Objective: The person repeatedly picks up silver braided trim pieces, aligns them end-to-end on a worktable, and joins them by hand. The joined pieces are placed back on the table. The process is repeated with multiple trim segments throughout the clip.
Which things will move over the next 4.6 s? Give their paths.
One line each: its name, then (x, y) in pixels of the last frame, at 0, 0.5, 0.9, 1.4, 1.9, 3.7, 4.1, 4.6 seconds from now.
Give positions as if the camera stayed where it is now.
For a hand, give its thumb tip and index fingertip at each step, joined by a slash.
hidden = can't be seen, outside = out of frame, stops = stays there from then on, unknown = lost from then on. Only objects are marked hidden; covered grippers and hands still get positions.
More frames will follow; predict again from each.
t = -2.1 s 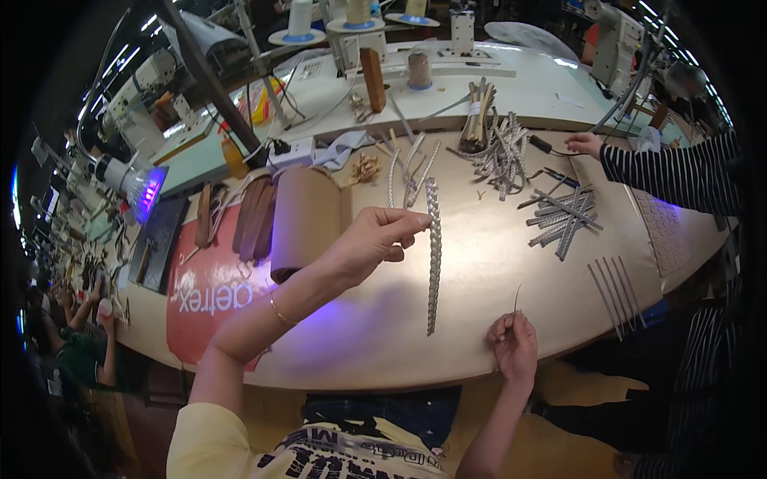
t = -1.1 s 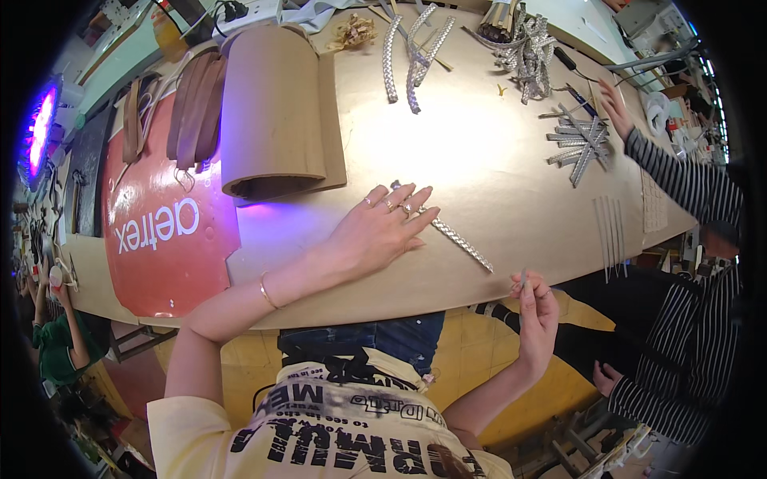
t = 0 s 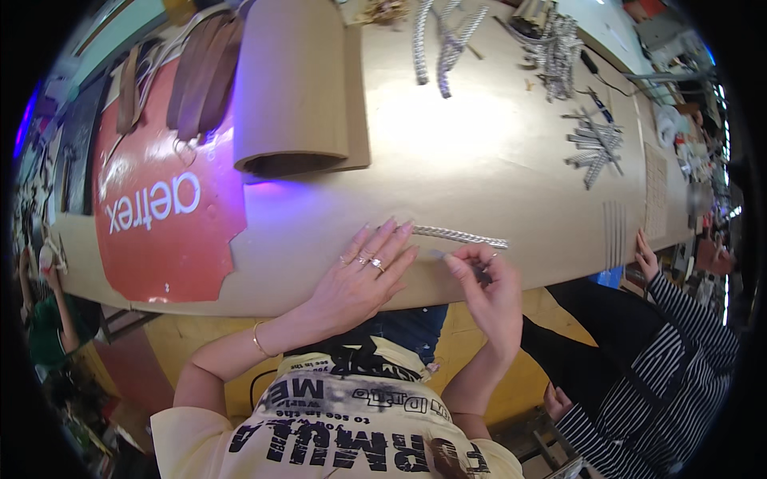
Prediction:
thin gray backing strip: (470, 263) (435, 238) (429, 241) (428, 241) (426, 240) (423, 241) (429, 237) (423, 251)
left hand: (397, 289)/(410, 250) (378, 274)/(381, 230) (374, 272)/(381, 237) (371, 273)/(376, 237) (374, 267)/(377, 231) (370, 269)/(375, 233) (366, 265)/(371, 228) (350, 260)/(356, 227)
right hand: (451, 257)/(455, 257) (411, 233)/(417, 236) (403, 232)/(410, 235) (401, 230)/(409, 236) (398, 228)/(406, 230) (396, 230)/(402, 236) (392, 225)/(399, 230) (376, 225)/(385, 228)

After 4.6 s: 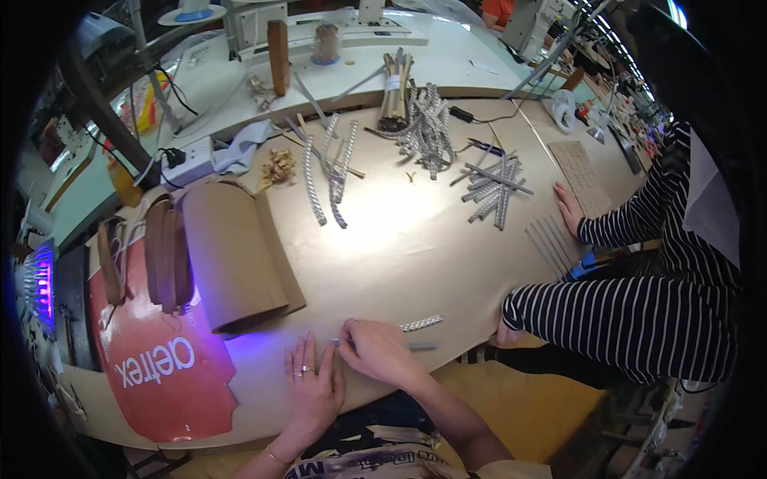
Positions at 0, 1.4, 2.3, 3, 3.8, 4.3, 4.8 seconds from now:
silver braided trim piece: (308, 181) (294, 182) (163, 285) (153, 291) (266, 309) (161, 326) (151, 318)
left hand: (333, 372)/(327, 345) (305, 145)/(298, 137) (119, 253)/(126, 249) (109, 248)/(122, 236) (246, 221)/(256, 216) (124, 271)/(135, 263) (110, 264)/(121, 254)
right hand: (340, 339)/(350, 338) (338, 329)/(347, 326) (354, 324)/(363, 324) (349, 324)/(358, 321) (347, 329)/(352, 329) (348, 325)/(356, 324) (348, 324)/(356, 323)

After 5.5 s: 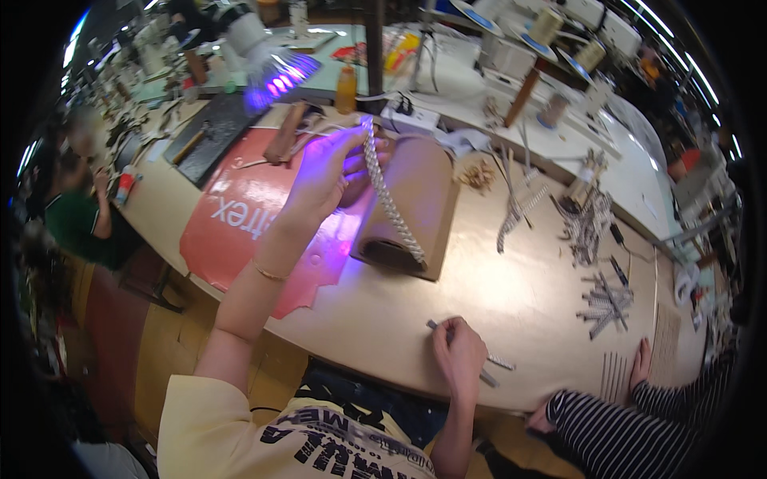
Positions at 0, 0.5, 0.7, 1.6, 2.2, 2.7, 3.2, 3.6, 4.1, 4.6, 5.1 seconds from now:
silver braided trim piece: (385, 198) (548, 244) stops
left hand: (361, 129)/(371, 125) (540, 213)/(540, 212) (531, 221)/(529, 212) (408, 345)/(430, 323) (406, 348)/(427, 324) (408, 367)/(432, 342) (413, 365)/(436, 336) (415, 366)/(438, 339) (369, 259)/(378, 238) (373, 143)/(377, 140) (368, 234)/(377, 217)
right hand: (442, 325)/(444, 329) (442, 325)/(443, 331) (441, 327)/(442, 332) (447, 330)/(452, 339) (449, 335)/(454, 344) (448, 335)/(455, 344) (464, 345)/(466, 354) stops

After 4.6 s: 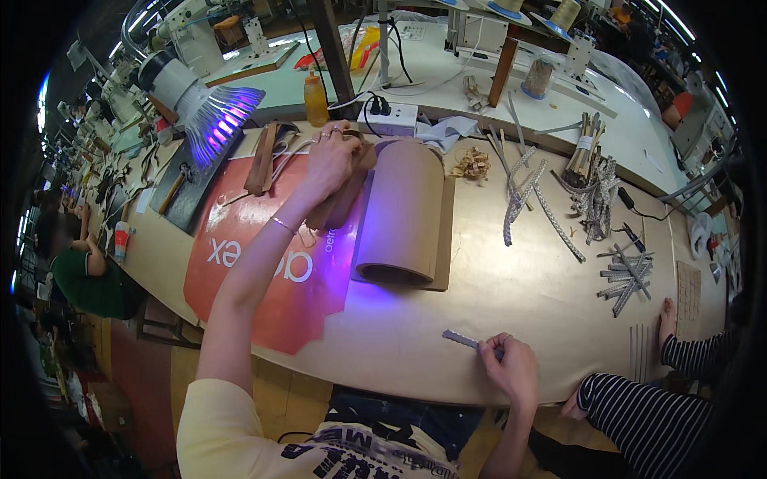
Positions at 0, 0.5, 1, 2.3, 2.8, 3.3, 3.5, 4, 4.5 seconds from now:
left hand: (355, 152)/(358, 147) (363, 258)/(369, 239) (442, 372)/(465, 343) (448, 369)/(485, 350) (452, 369)/(490, 351) (473, 381)/(507, 358) (477, 381)/(509, 359) stops
right hand: (483, 345)/(491, 351) (483, 345)/(489, 353) (486, 349)/(494, 355) (522, 365)/(526, 373) (520, 364)/(524, 369) (529, 362)/(530, 370) (532, 363)/(533, 372) stops

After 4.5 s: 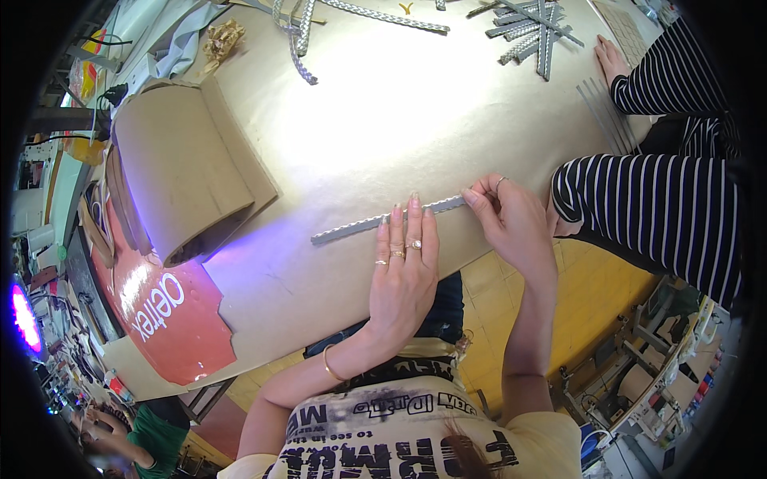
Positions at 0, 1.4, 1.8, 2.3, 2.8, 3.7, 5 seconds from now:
silver braided trim piece: (394, 214) (394, 214) (394, 214) (394, 214) (394, 214) (513, 50) outside
thin gray backing strip: (394, 219) (395, 220) (397, 219) (394, 216) (394, 216) (512, 49) outside
silver braided trim piece: (383, 17) (383, 17) (383, 17) (383, 17) (383, 17) (383, 17) (388, 139)
left hand: (417, 254)/(422, 209) (428, 243)/(443, 204) (427, 243)/(443, 204) (428, 243)/(438, 202) (364, 264)/(319, 223) (360, 271)/(344, 239) (359, 261)/(362, 237)
right hand: (467, 189)/(477, 200) (476, 196)/(484, 204) (478, 194)/(483, 202) (457, 227)/(465, 195) (446, 227)/(464, 189) (508, 88)/(526, 89) (393, 144)/(397, 149)

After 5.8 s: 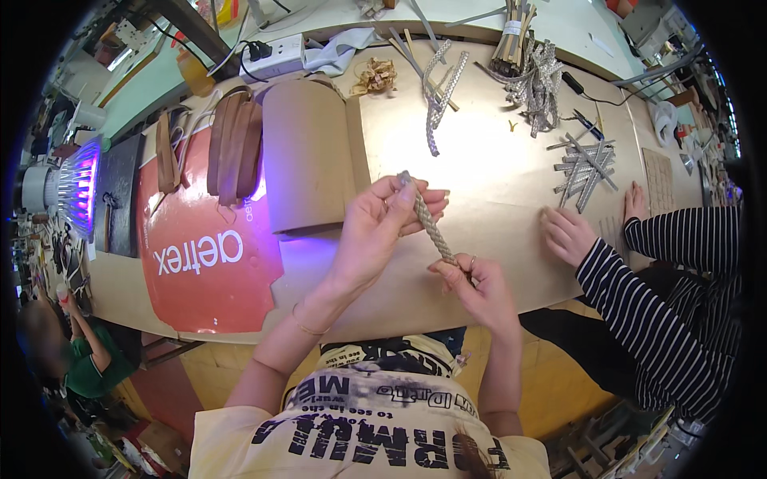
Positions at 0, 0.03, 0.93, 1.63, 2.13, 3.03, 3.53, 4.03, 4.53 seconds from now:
silver braided trim piece: (430, 225) (429, 219) (428, 178) (450, 224) (444, 246) (459, 219) (460, 220) (449, 243) (449, 243)
left hand: (408, 189)/(423, 183) (407, 178)/(423, 174) (372, 85)/(387, 84) (386, 178)/(417, 164) (412, 202)/(425, 203) (436, 253)/(449, 214) (420, 247)/(437, 204) (415, 263)/(425, 225) (420, 296)/(431, 257)
right hand: (440, 263)/(434, 266) (442, 259)/(434, 265) (466, 256)/(441, 263) (492, 273)/(507, 251) (488, 278)/(483, 262) (434, 256)/(461, 222) (469, 278)/(496, 238) (597, 225)/(603, 223) (602, 225)/(605, 230)

